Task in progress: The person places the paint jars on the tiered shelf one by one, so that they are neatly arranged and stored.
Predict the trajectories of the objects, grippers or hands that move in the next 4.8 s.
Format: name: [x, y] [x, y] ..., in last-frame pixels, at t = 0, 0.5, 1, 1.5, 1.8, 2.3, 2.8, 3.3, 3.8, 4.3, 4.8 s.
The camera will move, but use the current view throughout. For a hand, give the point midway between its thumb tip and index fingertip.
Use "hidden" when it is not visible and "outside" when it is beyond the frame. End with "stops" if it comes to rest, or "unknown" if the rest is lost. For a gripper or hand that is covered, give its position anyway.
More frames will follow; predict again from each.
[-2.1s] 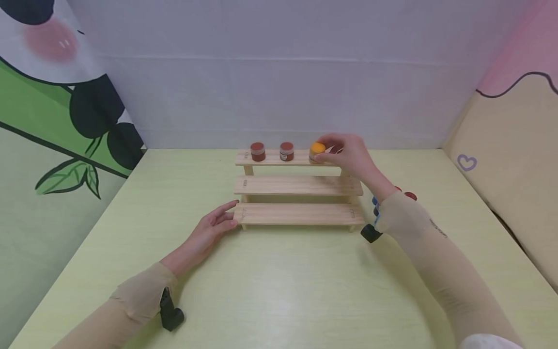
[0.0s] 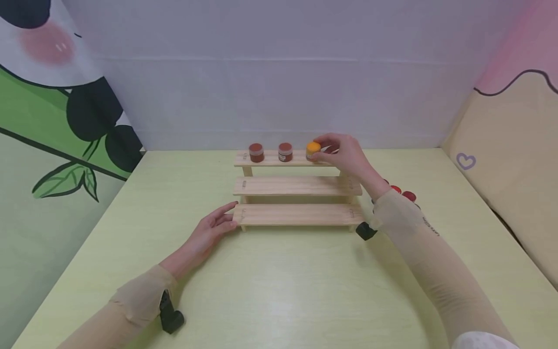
right hand: [304, 150] [309, 145] [330, 146] [353, 156] [365, 164] [381, 186] [397, 199] [400, 208] [404, 213] stops

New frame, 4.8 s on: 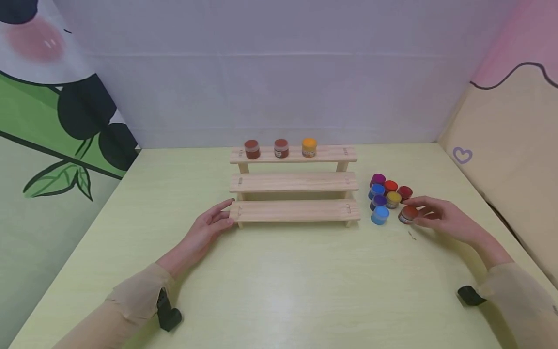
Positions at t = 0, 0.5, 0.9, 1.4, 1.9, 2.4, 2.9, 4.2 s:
reddish-brown paint jar: [408, 214] [408, 215] [409, 209] [407, 197] [401, 184] [388, 170] [373, 158] [344, 141]
right hand: [399, 212] [399, 213] [400, 208] [398, 198] [391, 184] [378, 170] [363, 156] [335, 137]

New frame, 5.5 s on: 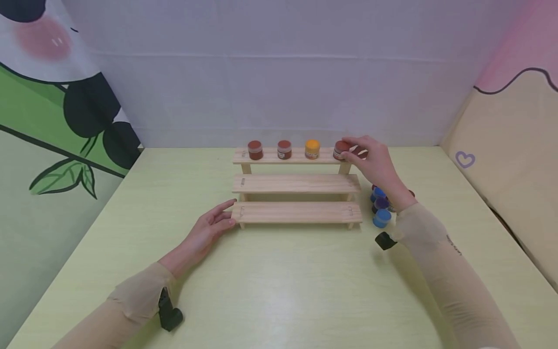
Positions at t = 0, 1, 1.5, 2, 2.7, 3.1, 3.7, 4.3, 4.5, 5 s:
right hand: [334, 147] [336, 144] [343, 146] [351, 149] [361, 167] [364, 183] [369, 203] [371, 216] [371, 218] [370, 224]

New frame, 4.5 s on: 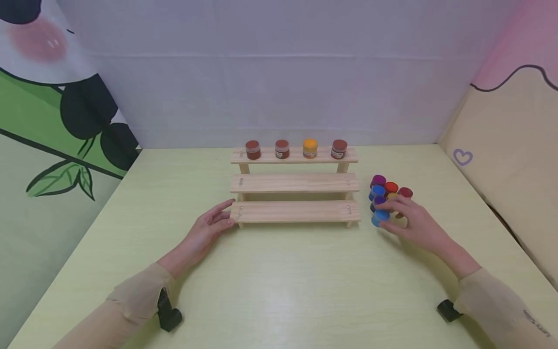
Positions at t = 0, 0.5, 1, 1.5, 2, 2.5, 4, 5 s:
light blue paint jar: [380, 218] [381, 222] [381, 222] [381, 219] [376, 204] [348, 184] [283, 170] [260, 175]
right hand: [369, 217] [369, 222] [370, 223] [370, 216] [367, 203] [339, 184] [274, 170] [250, 173]

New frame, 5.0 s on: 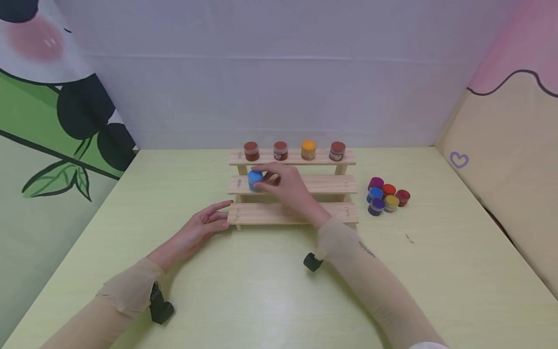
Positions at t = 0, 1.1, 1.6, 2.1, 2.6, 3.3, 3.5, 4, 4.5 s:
right hand: [246, 178] [245, 179] [250, 178] [260, 178] [278, 181] [319, 193] [332, 196] [358, 198] [366, 200]

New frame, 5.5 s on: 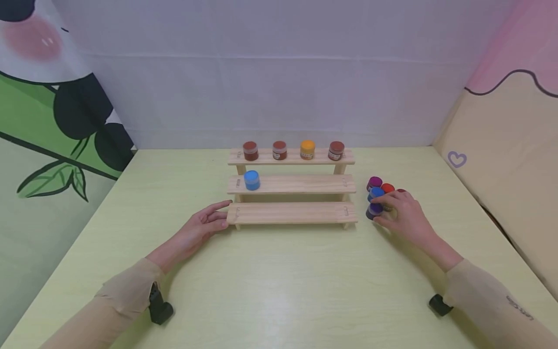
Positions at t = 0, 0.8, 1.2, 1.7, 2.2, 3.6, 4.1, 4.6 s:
dark violet paint jar: [374, 210] [374, 200] [366, 189] [346, 183] [324, 181] [282, 178] stops
right hand: [365, 211] [364, 198] [357, 187] [338, 182] [316, 179] [272, 174] stops

